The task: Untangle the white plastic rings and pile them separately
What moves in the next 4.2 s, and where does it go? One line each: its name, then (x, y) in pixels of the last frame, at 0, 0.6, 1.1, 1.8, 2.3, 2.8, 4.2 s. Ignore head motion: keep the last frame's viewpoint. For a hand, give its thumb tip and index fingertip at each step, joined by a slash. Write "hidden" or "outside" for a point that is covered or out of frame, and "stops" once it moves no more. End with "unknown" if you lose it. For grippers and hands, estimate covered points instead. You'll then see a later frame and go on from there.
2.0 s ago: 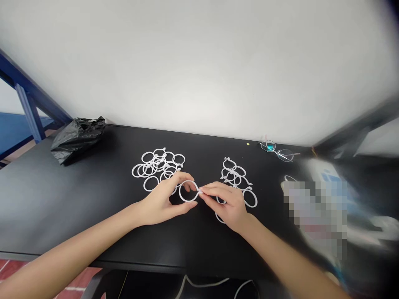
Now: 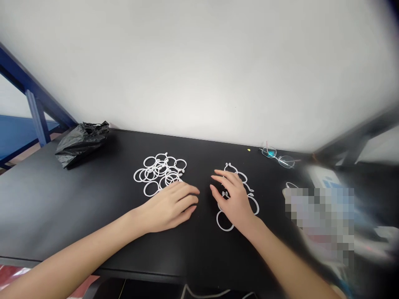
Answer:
white plastic ring: (231, 171) (222, 172) (199, 196) (195, 201) (188, 202) (186, 205) (171, 179)
left hand: (193, 205)/(197, 204) (195, 208)/(196, 211) (200, 206)/(209, 192) (201, 210)/(200, 196) (197, 205)/(197, 200) (198, 206)/(194, 207) (178, 174)/(178, 168)
right hand: (215, 185)/(211, 178) (216, 182)/(213, 179) (199, 209)/(196, 212) (205, 201)/(204, 196) (198, 211)/(197, 210) (198, 216)/(195, 217) (221, 179)/(216, 178)

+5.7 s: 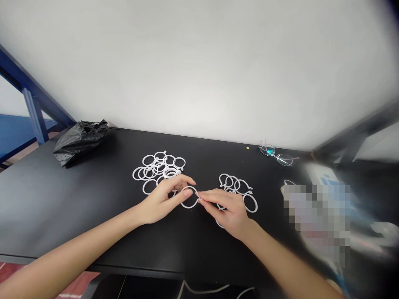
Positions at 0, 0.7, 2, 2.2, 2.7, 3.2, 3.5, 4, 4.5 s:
white plastic ring: (190, 197) (186, 200) (171, 178) (171, 177) hidden hidden hidden hidden hidden
white plastic ring: hidden hidden hidden hidden (224, 182) (225, 181) (226, 191) (199, 204) (193, 195)
left hand: (191, 192)/(195, 188) (196, 214)/(194, 197) (176, 175)/(177, 174) (177, 175)/(179, 173) (192, 203)/(194, 205) (190, 200)/(192, 203) (193, 203)/(200, 190) (194, 200)/(198, 194) (190, 186)/(193, 189)
right hand: (204, 200)/(196, 198) (201, 203)/(197, 204) (211, 192)/(202, 192) (214, 185)/(206, 183) (222, 181)/(214, 178) (221, 180)/(216, 176) (222, 188)/(217, 191) (202, 204)/(204, 202) (203, 197)/(202, 192)

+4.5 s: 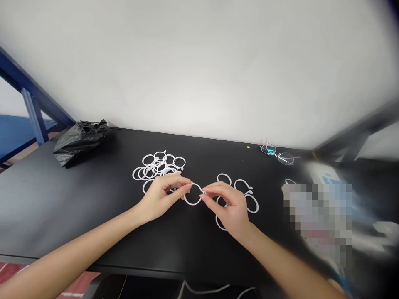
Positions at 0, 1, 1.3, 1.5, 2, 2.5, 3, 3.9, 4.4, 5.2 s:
white plastic ring: (193, 194) (189, 189) (187, 188) (177, 181) (171, 176) hidden hidden hidden hidden hidden
white plastic ring: (224, 180) (224, 180) (224, 180) (224, 180) (224, 180) (223, 180) (220, 192) (199, 198) (192, 190) (183, 199)
left hand: (190, 186)/(194, 188) (191, 195)/(195, 186) (191, 197)/(191, 182) (181, 184)/(182, 175) (175, 179)/(174, 173) (195, 206)/(193, 206) (197, 210)/(195, 210) (201, 209)/(207, 191) (195, 198)/(200, 184) (197, 203)/(193, 198)
right hand: (203, 196)/(202, 192) (209, 195)/(199, 193) (206, 195)/(199, 189) (207, 192)/(201, 187) (210, 190)/(203, 189) (212, 184)/(210, 187) (214, 185)/(204, 188) (204, 198)/(203, 197) (205, 192)/(201, 189) (197, 204)/(192, 204)

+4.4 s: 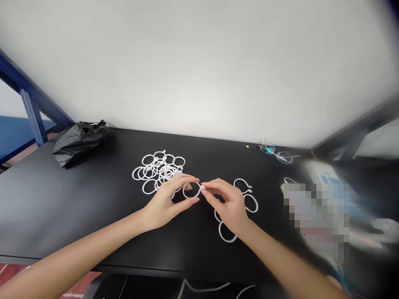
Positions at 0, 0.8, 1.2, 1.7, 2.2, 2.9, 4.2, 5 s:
white plastic ring: (191, 189) (183, 198) (183, 199) (186, 196) (174, 177) hidden hidden hidden
white plastic ring: (228, 231) (228, 231) (228, 231) (228, 231) (228, 231) hidden (200, 201) (191, 194)
white plastic ring: (222, 213) (222, 213) (222, 213) (222, 213) (219, 204) (216, 193) (213, 180) (213, 180)
left hand: (195, 197)/(199, 183) (196, 202)/(193, 197) (195, 199)/(190, 202) (195, 205)/(196, 189) (181, 180)/(183, 169) (183, 181)/(182, 168) (199, 204)/(207, 201) (195, 206)/(198, 183)
right hand: (205, 191)/(200, 188) (197, 203)/(192, 203) (198, 205)/(192, 208) (204, 195)/(198, 195) (199, 225)/(222, 227) (209, 190)/(204, 187) (204, 200)/(201, 198) (205, 195)/(205, 193)

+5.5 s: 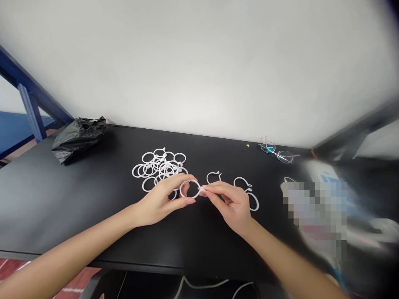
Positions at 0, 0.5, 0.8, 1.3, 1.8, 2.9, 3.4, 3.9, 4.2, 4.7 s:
white plastic ring: (190, 189) (189, 190) (181, 176) (180, 176) hidden hidden hidden hidden hidden hidden
white plastic ring: (213, 179) (213, 179) (214, 179) (212, 189) (199, 197) (183, 199) (186, 193) (179, 178) (178, 177) hidden
white plastic ring: (241, 184) (241, 184) (241, 184) (241, 184) (241, 184) (241, 184) (241, 184) (240, 184) (236, 182) (213, 181)
left hand: (193, 198)/(198, 183) (193, 199)/(196, 183) (185, 182)/(184, 167) (184, 180)/(184, 171) (200, 210)/(196, 203) (193, 205)/(191, 199) (194, 204)/(191, 193) (186, 184)/(188, 171) (184, 182)/(188, 171) (193, 194)/(198, 176)
right hand: (208, 193)/(201, 191) (207, 192)/(200, 191) (215, 182)/(210, 176) (218, 183)/(209, 182) (203, 190)/(201, 190) (202, 204)/(191, 200) (202, 197)/(194, 194) (230, 180)/(231, 172) (231, 181)/(223, 177) (213, 187)/(210, 189)

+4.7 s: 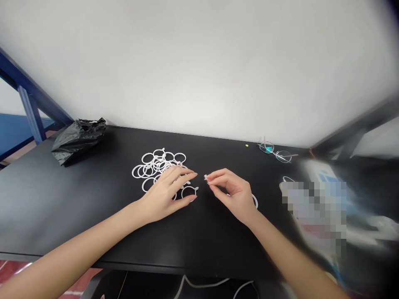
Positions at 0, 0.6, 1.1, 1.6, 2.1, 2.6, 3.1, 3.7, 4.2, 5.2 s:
white plastic ring: (213, 180) (189, 193) (201, 201) (192, 194) (188, 194) (186, 196) (179, 185) hidden hidden hidden
white plastic ring: (251, 201) (251, 201) (251, 201) (251, 201) (251, 201) (251, 201) (251, 201) (227, 183) (227, 172) (187, 198)
white plastic ring: (237, 201) (237, 201) (237, 201) (237, 201) (237, 201) (237, 201) (237, 203) (224, 183) (213, 185) (213, 185)
left hand: (193, 194)/(198, 176) (191, 185)/(193, 182) (199, 212)/(207, 192) (193, 200)/(199, 187) (195, 199)/(199, 185) (196, 201)/(195, 197) (193, 196)/(195, 178) (192, 195)/(195, 181) (195, 198)/(196, 186) (199, 207)/(196, 209)
right hand: (213, 186)/(210, 188) (199, 197)/(197, 190) (195, 201)/(192, 198) (195, 198)/(191, 196) (198, 199)/(195, 194) (198, 202)/(194, 197) (232, 199)/(240, 200) (221, 185)/(219, 187) (226, 176)/(226, 177) (199, 203)/(193, 200)

